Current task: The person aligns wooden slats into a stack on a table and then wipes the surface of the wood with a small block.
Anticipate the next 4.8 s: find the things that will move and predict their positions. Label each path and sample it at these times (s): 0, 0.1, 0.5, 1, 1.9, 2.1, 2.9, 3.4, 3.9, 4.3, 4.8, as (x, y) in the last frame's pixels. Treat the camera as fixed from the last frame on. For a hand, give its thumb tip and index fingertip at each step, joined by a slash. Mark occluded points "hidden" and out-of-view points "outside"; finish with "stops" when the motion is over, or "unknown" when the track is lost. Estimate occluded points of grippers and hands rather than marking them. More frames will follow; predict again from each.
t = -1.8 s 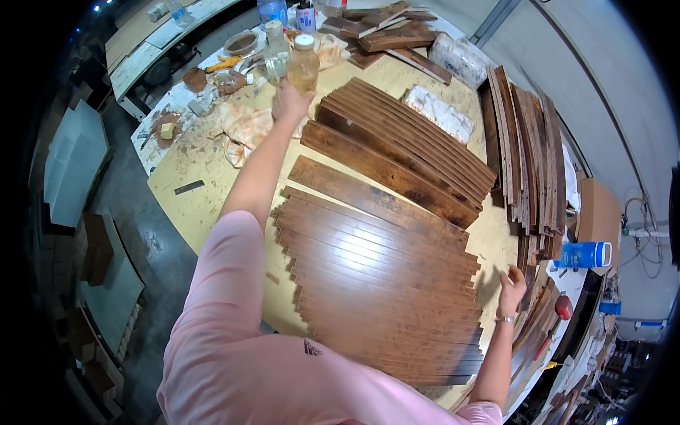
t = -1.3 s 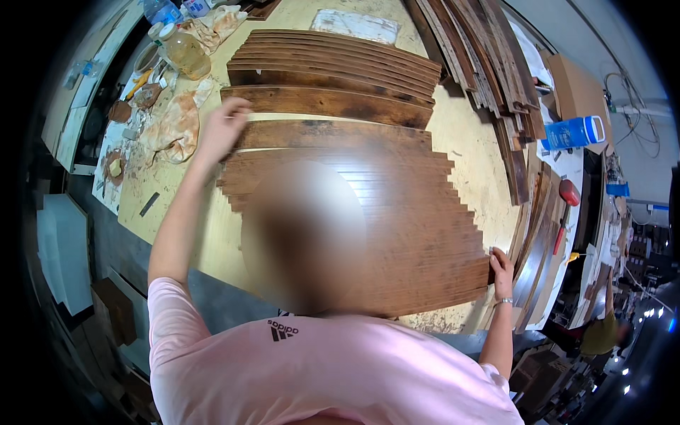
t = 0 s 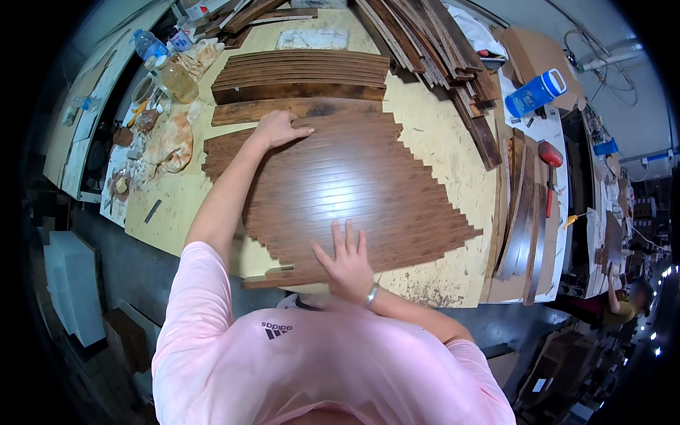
row of dark wooden slats: (335, 191) (330, 190) (315, 175) (307, 168) (307, 168) (307, 168) (307, 168) (307, 147) (306, 149) (306, 143) (310, 136)
wooden slat with dark blotches: (300, 108) (300, 108) (294, 94) (289, 94) (291, 99) (299, 99) (299, 97) (296, 99) (296, 99) (296, 99) hidden
left hand: (312, 133)/(293, 125) (309, 126)/(290, 119) (300, 114)/(286, 98) (283, 90)/(272, 92) (227, 94)/(221, 100) (230, 92)/(220, 87) (225, 95)/(214, 87) (273, 61)/(264, 50) (272, 64)/(262, 50) (253, 62)/(244, 46) (239, 79)/(226, 62)
right hand: (334, 269)/(315, 240) (320, 263)/(302, 232) (280, 250)/(271, 213) (341, 119)/(363, 111) (379, 99)/(395, 100) (382, 102)/(391, 103) (382, 106)/(392, 100) (356, 61)/(372, 57) (354, 63)/(368, 62) (366, 60)/(381, 49) (377, 72)/(395, 68)

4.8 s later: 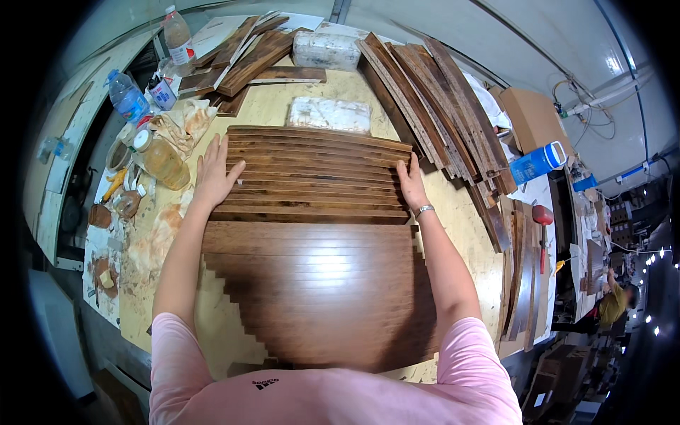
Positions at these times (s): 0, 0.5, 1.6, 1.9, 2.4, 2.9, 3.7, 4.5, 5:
row of dark wooden slats: (319, 228) (314, 234) (321, 243) (317, 243) (316, 243) (318, 251) (322, 258) (326, 266) (323, 257)
single dark wooden slat: hidden hidden hidden hidden hidden hidden (324, 359) (342, 360) (338, 362)
left hand: (238, 164)/(220, 137) (246, 162)/(228, 136) (231, 201)/(213, 172) (196, 190)/(211, 182) (210, 163)/(216, 162) (246, 305)/(232, 265) (201, 346)/(203, 321) (251, 334)/(220, 310) (289, 316)/(266, 287)
right hand: (396, 161)/(409, 152) (388, 164)/(410, 146) (403, 199)/(414, 179) (425, 195)/(412, 195) (419, 176)/(403, 178) (427, 276)/(442, 247) (477, 300)/(464, 289) (421, 321)/(442, 293) (383, 318)/(403, 284)

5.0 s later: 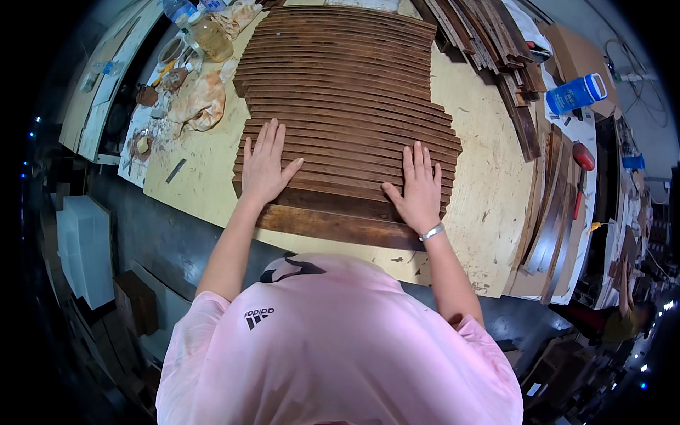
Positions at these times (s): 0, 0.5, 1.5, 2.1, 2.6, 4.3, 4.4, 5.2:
single dark wooden slat: (340, 227) (340, 227) (337, 234) (349, 232) (336, 207) (315, 205) (315, 205) hidden
left hand: (296, 159)/(280, 125) (217, 91)/(222, 90) (251, 224)/(237, 206) (264, 216)/(251, 199) (246, 204)/(227, 183) (238, 131)/(220, 109) (247, 120)/(231, 96) (306, 34)/(297, 14)
right hand: (390, 180)/(415, 145) (464, 113)/(446, 109) (426, 253)/(443, 229) (432, 237)/(456, 223) (424, 226)/(445, 206) (421, 146)/(444, 123) (414, 134)/(437, 110) (376, 49)/(403, 31)

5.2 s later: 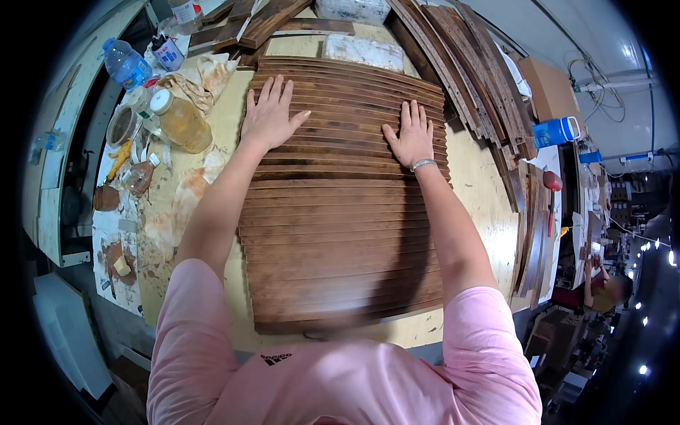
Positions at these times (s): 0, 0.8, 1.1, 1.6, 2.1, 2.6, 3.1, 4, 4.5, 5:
row of dark wooden slats: (342, 186) (341, 186) (343, 185) (346, 195) (352, 205) (357, 216) (335, 187) stops
left hand: (304, 111)/(288, 79) (306, 117)/(289, 84) (319, 183)/(309, 136) (327, 256)/(324, 205) (331, 306)/(331, 258) (334, 327)/(335, 285) (240, 272)/(209, 251) (124, 258)/(118, 248) (131, 269)/(124, 253) (129, 269)/(114, 263)
right hand: (384, 127)/(408, 102) (388, 134)/(410, 106) (387, 180)/(404, 146) (381, 215)/(397, 178) (370, 264)/(390, 224) (355, 307)/(373, 267) (408, 259)/(431, 230) (410, 247)/(425, 219) (405, 245)/(418, 215) (199, 270)/(189, 249)

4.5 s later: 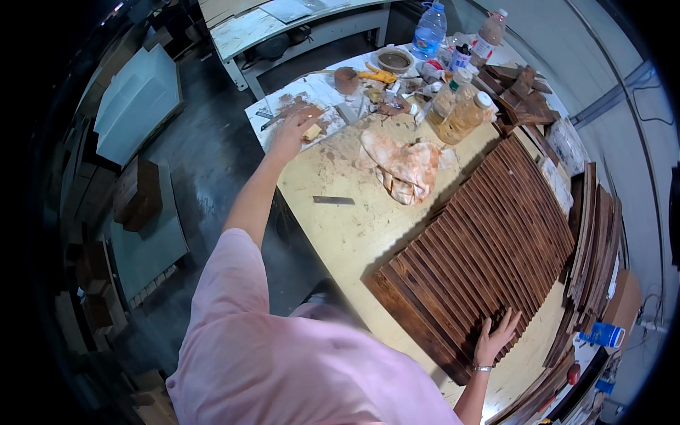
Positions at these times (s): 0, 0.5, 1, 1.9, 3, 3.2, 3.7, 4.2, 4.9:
clear bottle with green label: (447, 98) (447, 98) (456, 100) (373, 103) (380, 119) (388, 128) (355, 125) (361, 126) (360, 117)
small yellow sponge block: (311, 131) (297, 116) (290, 128) stops
left hand: (300, 135)/(310, 120) (301, 132)/(297, 115) (298, 149)/(294, 134) stops
right hand: (490, 316)/(513, 304) (393, 196)/(402, 179) (463, 79)/(493, 83) (334, 114)/(333, 111) (371, 118)/(385, 95) (368, 143)/(393, 118) (370, 129)/(364, 118) (370, 127)/(368, 121) (370, 131)/(376, 111)

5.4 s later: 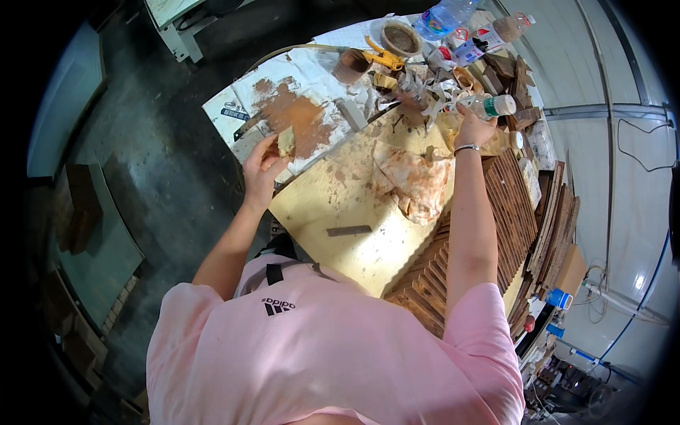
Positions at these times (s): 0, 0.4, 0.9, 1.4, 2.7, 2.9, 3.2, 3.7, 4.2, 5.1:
small yellow sponge block: (286, 141) (288, 143) (286, 99) (316, 79) (372, 173) (373, 169) (372, 153) (367, 161) (368, 129) (352, 101)
putty-stained metal scraper blade: (249, 124) (249, 124) (249, 124) hidden (248, 112) (273, 84) (349, 51) (354, 58) (345, 59) (330, 83)
left hand: (285, 158)/(280, 135) (287, 158)/(281, 136) (282, 116)/(289, 102) (302, 86)/(308, 81) (228, 124)/(227, 122) (249, 90)/(254, 92) (329, 43)/(332, 39) (345, 55)/(343, 52) (337, 50)/(330, 49) (307, 75)/(305, 79)
right hand: (457, 103)/(488, 106) (449, 110)/(476, 113) (403, 187)/(408, 176) (397, 229)/(399, 219) (380, 182)/(380, 163) (382, 177)/(381, 161) (381, 161)/(381, 151) (376, 168)/(374, 155) (377, 135)/(378, 132) (359, 109)/(359, 103)

